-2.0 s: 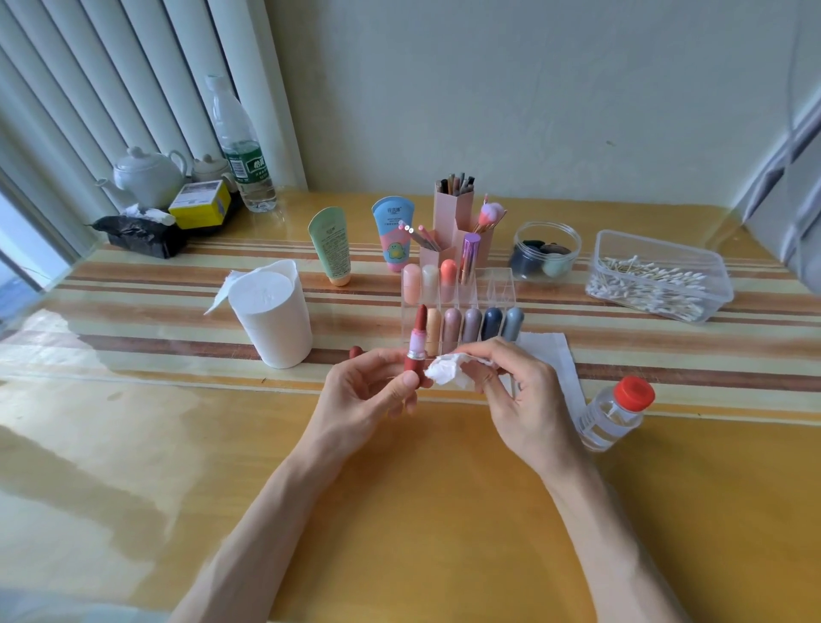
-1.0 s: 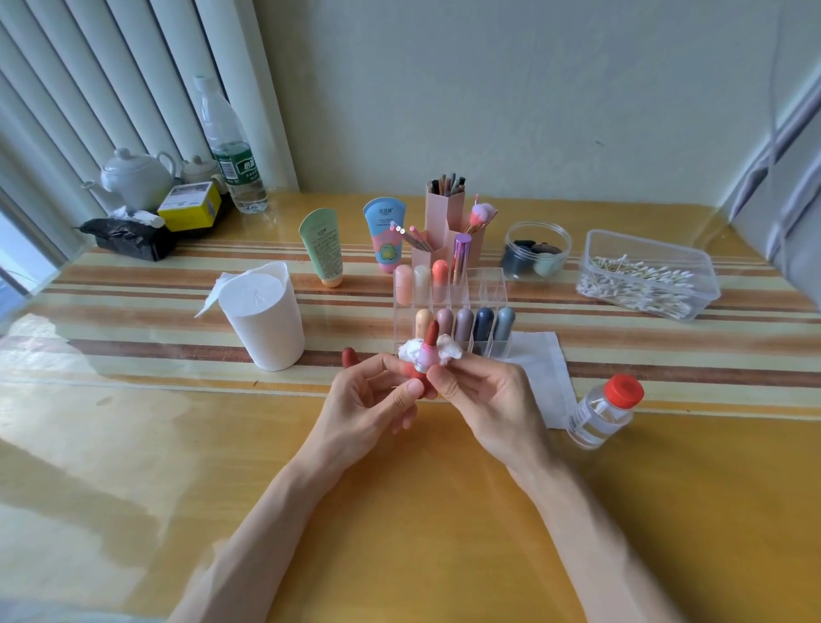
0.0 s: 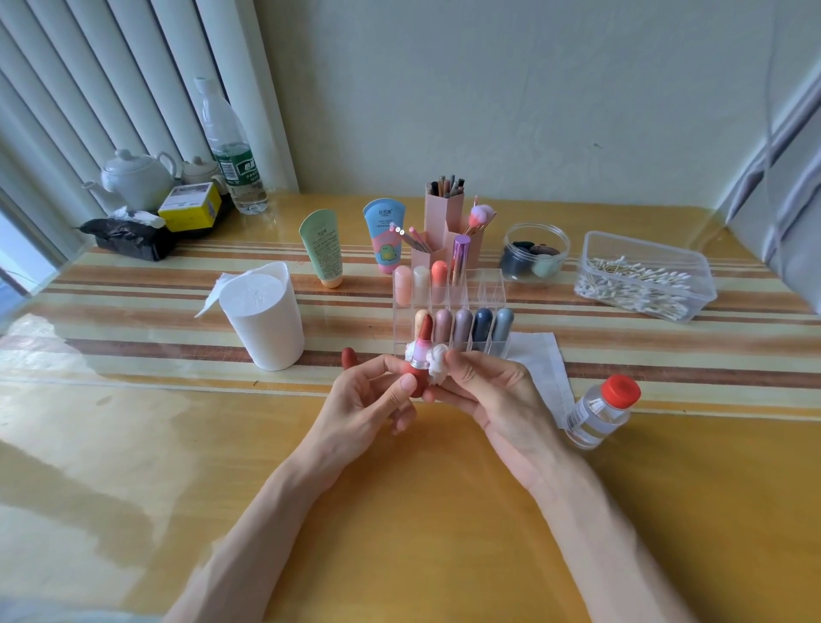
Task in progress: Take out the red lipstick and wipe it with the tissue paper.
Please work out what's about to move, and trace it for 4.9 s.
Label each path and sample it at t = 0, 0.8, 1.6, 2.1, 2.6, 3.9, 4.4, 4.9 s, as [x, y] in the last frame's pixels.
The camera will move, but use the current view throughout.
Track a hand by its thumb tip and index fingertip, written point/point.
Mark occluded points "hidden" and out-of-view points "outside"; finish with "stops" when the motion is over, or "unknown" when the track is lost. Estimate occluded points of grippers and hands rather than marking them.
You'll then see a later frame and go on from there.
red lipstick: [421, 355] [429, 357] [427, 358] [430, 359] [436, 364] [447, 354] stops
crumpled white tissue: [434, 360] [428, 365] [436, 366] [417, 365] [417, 371] [427, 355] stops
left hand: [409, 376]/[416, 387] [417, 386]/[422, 390] [416, 385]/[421, 390] [419, 388]/[423, 393] [422, 393]/[426, 400] [422, 386]/[417, 371] [421, 388]/[417, 367] [410, 365]/[418, 413]
right hand: [453, 353]/[428, 356] [429, 377]/[432, 363] [455, 350]/[428, 355] [432, 368]/[426, 352] [429, 376]/[416, 373] [429, 358]/[418, 361] [435, 357]/[418, 355] [439, 358]/[423, 360]

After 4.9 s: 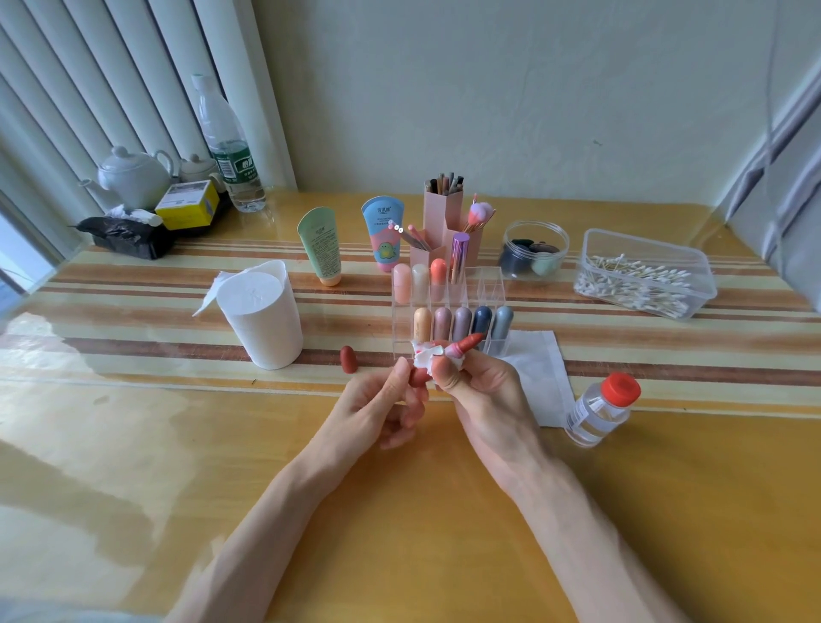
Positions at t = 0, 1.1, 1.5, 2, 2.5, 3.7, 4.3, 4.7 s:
left hand: [409, 364]/[417, 412] [417, 377]/[418, 374] [416, 377]/[419, 374] [421, 386]/[417, 380] [416, 381]/[413, 381] [419, 380]/[430, 370] [422, 384]/[423, 378] [423, 382]/[426, 382]

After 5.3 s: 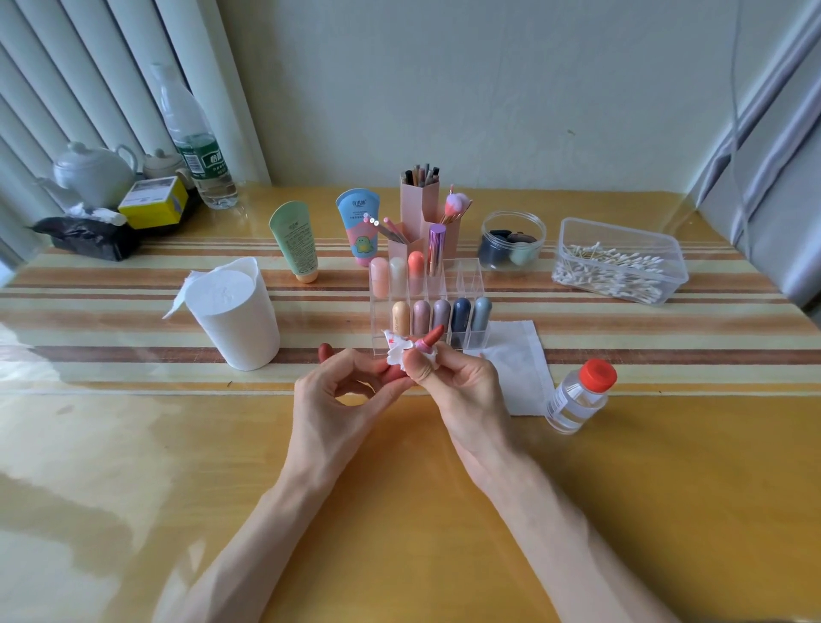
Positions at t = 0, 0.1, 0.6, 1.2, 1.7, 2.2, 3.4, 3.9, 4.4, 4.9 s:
red lipstick: [416, 349] [415, 350] [415, 352] [415, 349] [415, 352] [349, 340] [347, 328] stops
crumpled white tissue: [399, 348] [399, 347] [401, 344] [401, 347] [402, 354] [409, 362] [395, 374] [407, 372] [405, 369] [395, 361]
red lipstick cap: [325, 352] [325, 352] [325, 352] [325, 352] [325, 352] hidden hidden [343, 353] [373, 365] [371, 361]
left hand: [409, 384]/[390, 374] [406, 382]/[386, 374] [399, 377]/[378, 371] [403, 384]/[390, 369] [406, 389]/[401, 376] [368, 359]/[361, 347] [363, 347]/[341, 325] [342, 345]/[346, 352] [365, 364]/[374, 364] [365, 361]/[379, 362]
right hand: [412, 352]/[400, 348] [411, 350]/[399, 345] [412, 350]/[403, 331] [412, 351]/[399, 328] [411, 356]/[402, 356] [401, 368]/[404, 351] [392, 375]/[395, 348] [394, 376]/[399, 368] [398, 359]/[402, 352] [388, 375]/[394, 359]

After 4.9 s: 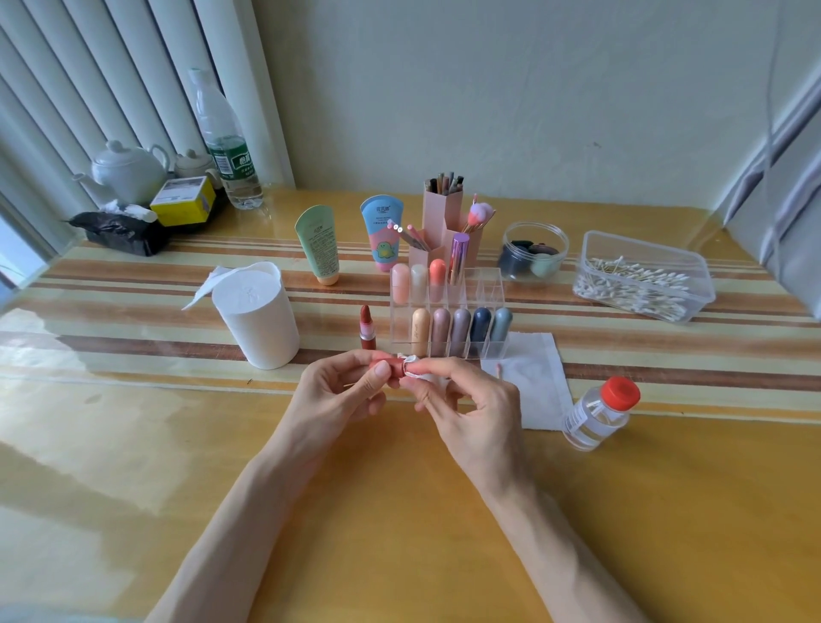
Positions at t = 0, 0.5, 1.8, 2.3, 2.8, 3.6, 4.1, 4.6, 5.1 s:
crumpled white tissue: [416, 369] [409, 375] [403, 392] [411, 396] [417, 389] [415, 389] [414, 397] [422, 388] [417, 398]
left hand: [385, 367]/[398, 369] [383, 368]/[396, 369] [379, 360]/[391, 359] [397, 378]/[393, 365] [391, 361]/[405, 364] [393, 362]/[401, 368] [406, 380]/[393, 369] [402, 371]/[397, 349] [398, 379]/[395, 368]
right hand: [408, 382]/[414, 366] [409, 389]/[411, 369] [416, 385]/[404, 367] [418, 379]/[410, 368] [422, 374]/[419, 361] [419, 379]/[417, 364] [419, 379]/[412, 370] [428, 369]/[420, 363] [417, 387]/[413, 380]

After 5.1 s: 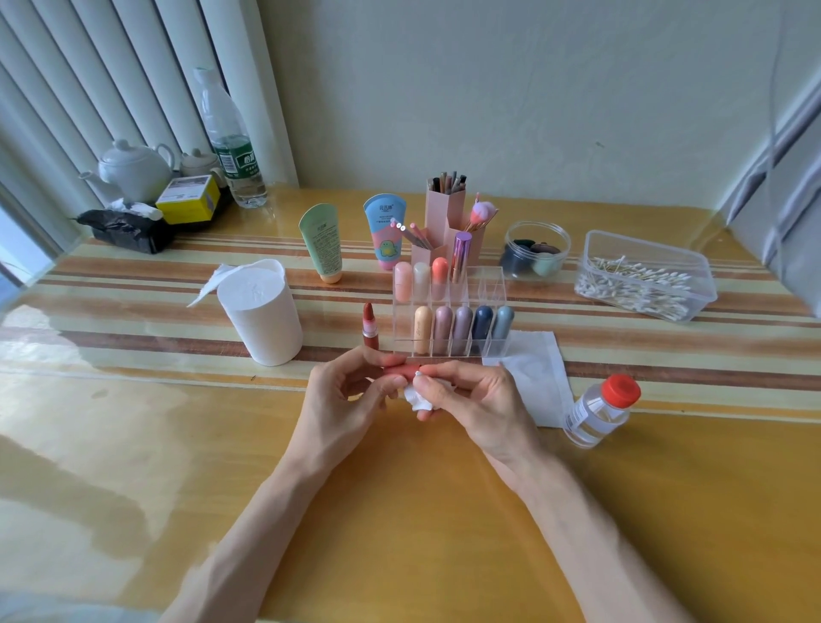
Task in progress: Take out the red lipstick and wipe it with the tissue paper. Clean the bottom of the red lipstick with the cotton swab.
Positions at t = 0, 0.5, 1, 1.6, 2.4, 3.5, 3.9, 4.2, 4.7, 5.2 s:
crumpled white tissue: [419, 394] [422, 384] [425, 382] [423, 385] [425, 380] [418, 385] [417, 389] [415, 393] [433, 375] [417, 406]
red lipstick cap: [403, 371] [403, 365] [405, 365] [402, 367] [405, 361] [404, 361] [401, 366] [399, 368] [394, 359] [328, 373]
left hand: [400, 376]/[397, 365] [398, 366]/[405, 364] [391, 358]/[405, 370] [393, 358]/[398, 368] [396, 359]/[402, 360] [403, 369]/[398, 352] [394, 362]/[398, 364] [398, 378]/[395, 362] [389, 365]/[386, 351] [347, 365]/[345, 367]
right hand: [420, 383]/[415, 377] [422, 377]/[419, 365] [422, 375]/[420, 363] [416, 379]/[412, 370] [420, 375]/[417, 361] [423, 370]/[417, 360] [415, 375]/[411, 365] [416, 376]/[408, 370] [437, 360]/[424, 360] [419, 381]/[421, 378]

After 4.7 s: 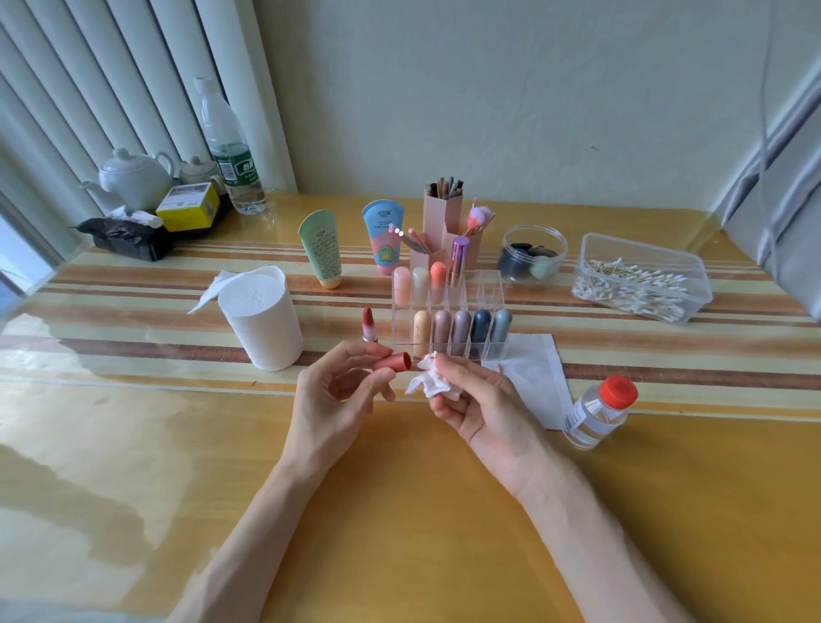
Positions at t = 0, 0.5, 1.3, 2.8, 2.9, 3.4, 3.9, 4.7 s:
red lipstick: [369, 330] [369, 330] [369, 330] [421, 345] [420, 345] [418, 347] [416, 349] [415, 356]
crumpled white tissue: [432, 379] [417, 410] [422, 418] stops
red lipstick cap: [394, 364] [328, 378] hidden hidden [337, 369] stops
cotton swab: [499, 369] [499, 369] [497, 376] [432, 360] [432, 360] [431, 363] stops
left hand: [389, 369]/[385, 356] [347, 369]/[345, 371] [385, 357]/[358, 329] [425, 373]/[432, 359] [423, 373]/[432, 360] [424, 375]/[421, 354] [417, 373]/[429, 360] [427, 372]/[426, 361]
right hand: [436, 364]/[423, 364] [418, 384]/[421, 382] [495, 383]/[508, 381] [444, 362]/[439, 350] [442, 363]/[437, 352] [443, 364]/[435, 356] [446, 362]/[434, 354] [439, 366]/[429, 358]

